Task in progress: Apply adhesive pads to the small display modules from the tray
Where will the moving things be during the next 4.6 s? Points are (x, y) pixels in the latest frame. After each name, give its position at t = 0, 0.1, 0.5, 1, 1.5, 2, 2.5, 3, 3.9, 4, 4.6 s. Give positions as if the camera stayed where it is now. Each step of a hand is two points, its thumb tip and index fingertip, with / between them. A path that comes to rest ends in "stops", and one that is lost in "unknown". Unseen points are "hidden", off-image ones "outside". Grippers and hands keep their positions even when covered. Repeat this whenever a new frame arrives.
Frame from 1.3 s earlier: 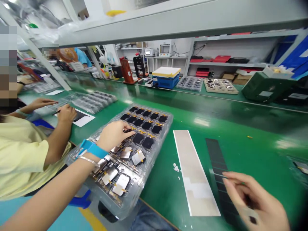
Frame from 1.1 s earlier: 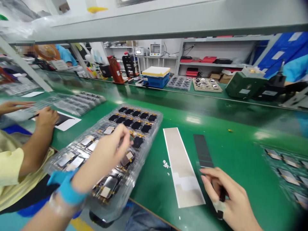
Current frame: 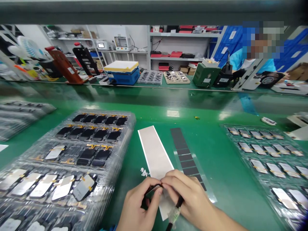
small black display module: (152, 191) (152, 192) (152, 192) (154, 193) (178, 215) (174, 206) (156, 186) (152, 187) (150, 189) stops
black tweezers with taped grip: (175, 213) (175, 213) (178, 210) (173, 212) (166, 180) (157, 169) (173, 179) (171, 184) (167, 188) stops
left hand: (161, 187)/(163, 191) (161, 187)/(163, 192) (161, 189)/(163, 194) (162, 188)/(163, 193) (169, 218)/(175, 221) (165, 209)/(166, 212) (152, 181)/(153, 189) (151, 183)/(151, 189) (151, 182)/(153, 188) stops
right hand: (167, 186)/(159, 186) (166, 186)/(159, 186) (166, 185)/(162, 188) (166, 184)/(160, 187) (157, 173)/(156, 180) (153, 173)/(147, 173) (154, 187)/(161, 192) (155, 184)/(160, 190) (153, 185)/(159, 189) (153, 185)/(159, 189) (154, 187)/(159, 190)

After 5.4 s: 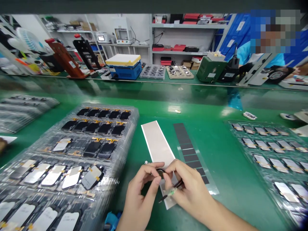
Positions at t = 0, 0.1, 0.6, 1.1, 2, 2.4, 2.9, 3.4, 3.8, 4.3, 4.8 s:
small black display module: (156, 176) (157, 176) (153, 182) (152, 184) (157, 175) (158, 175) (159, 174) (157, 178) (159, 178) (157, 176) (155, 177)
black tweezers with taped grip: (172, 191) (172, 192) (173, 179) (172, 183) (177, 181) (176, 175) (176, 176) (177, 170) (176, 165) (174, 163) (173, 166)
left hand: (158, 175)/(159, 182) (159, 175)/(159, 183) (157, 177)/(155, 182) (157, 177)/(155, 184) (155, 173)/(159, 172) (157, 173)/(160, 176) (162, 173)/(159, 179) (159, 177)/(159, 177) (161, 180)/(162, 180) (159, 176)/(159, 177) (158, 172)/(157, 181)
right hand: (165, 176)/(167, 180) (166, 176)/(167, 179) (159, 183)/(166, 182) (159, 185)/(165, 183) (167, 183)/(171, 179) (165, 180)/(169, 175) (166, 179)/(165, 176) (160, 180)/(167, 177) (160, 177)/(167, 176) (160, 179)/(167, 175) (157, 181)/(164, 177)

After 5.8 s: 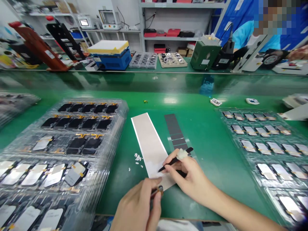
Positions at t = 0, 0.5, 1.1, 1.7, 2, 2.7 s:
small black display module: (156, 191) (155, 182) (153, 171) stops
black tweezers with taped grip: (176, 159) (174, 160) (203, 163) (198, 180) stops
small beige adhesive pad: hidden hidden (164, 166) (154, 172) stops
left hand: (156, 192)/(161, 188) (159, 207)/(164, 202) (155, 163)/(155, 165) (150, 161)/(151, 165) (149, 160)/(152, 167) (148, 162)/(152, 167)
right hand: (166, 165)/(166, 167) (164, 165)/(165, 166) (188, 161)/(195, 161) (177, 171)/(184, 177) stops

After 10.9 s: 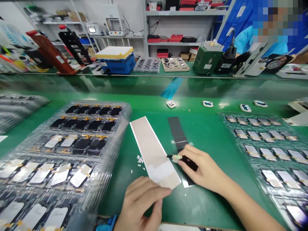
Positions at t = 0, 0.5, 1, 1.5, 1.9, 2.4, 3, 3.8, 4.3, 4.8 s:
small black display module: (81, 145) (81, 145) (81, 145) (81, 145) (81, 145) (81, 145) (92, 149) (141, 171) (143, 171) (144, 170)
black tweezers with taped grip: (183, 160) (200, 147) (184, 147) (184, 147) (194, 141) (209, 144) (213, 146) (162, 200) (161, 196) (159, 195)
small beige adhesive pad: hidden hidden hidden hidden (169, 158) (173, 154) (178, 148) hidden hidden hidden
left hand: (159, 195)/(172, 196) (172, 196)/(176, 182) (160, 179)/(171, 176) (159, 180)/(172, 171) (160, 185)/(173, 173) (62, 154)/(64, 153) (89, 166)/(91, 172) (145, 168)/(150, 172) (147, 168)/(152, 169) (148, 168)/(153, 169)
right hand: (181, 160)/(178, 162) (195, 146)/(189, 154) (176, 152)/(177, 150) (175, 151)/(178, 150) (184, 146)/(187, 144) (192, 147)/(196, 144) (198, 145)/(195, 146) (155, 170)/(148, 166) (154, 167)/(148, 164) (155, 164)/(150, 165)

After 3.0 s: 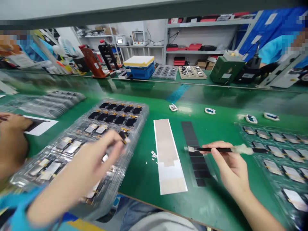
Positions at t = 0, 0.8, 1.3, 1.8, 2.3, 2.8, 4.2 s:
small black display module: (122, 137) (156, 163) (157, 164) (158, 164) (161, 168) (169, 185) (154, 161)
black tweezers with taped grip: (226, 150) (175, 188) (173, 185) (172, 185) (183, 163) (159, 153) (171, 179)
left hand: (123, 147)/(123, 153) (161, 161)/(164, 165) (162, 161)/(166, 163) (163, 161)/(167, 163) (165, 168)/(167, 173) (170, 184)/(174, 188) (159, 157)/(162, 159)
right hand: (211, 148)/(208, 148) (170, 163)/(164, 159) (168, 161)/(164, 158) (169, 159)/(165, 160) (170, 150)/(169, 154) (158, 153)/(153, 155) (165, 157)/(163, 158)

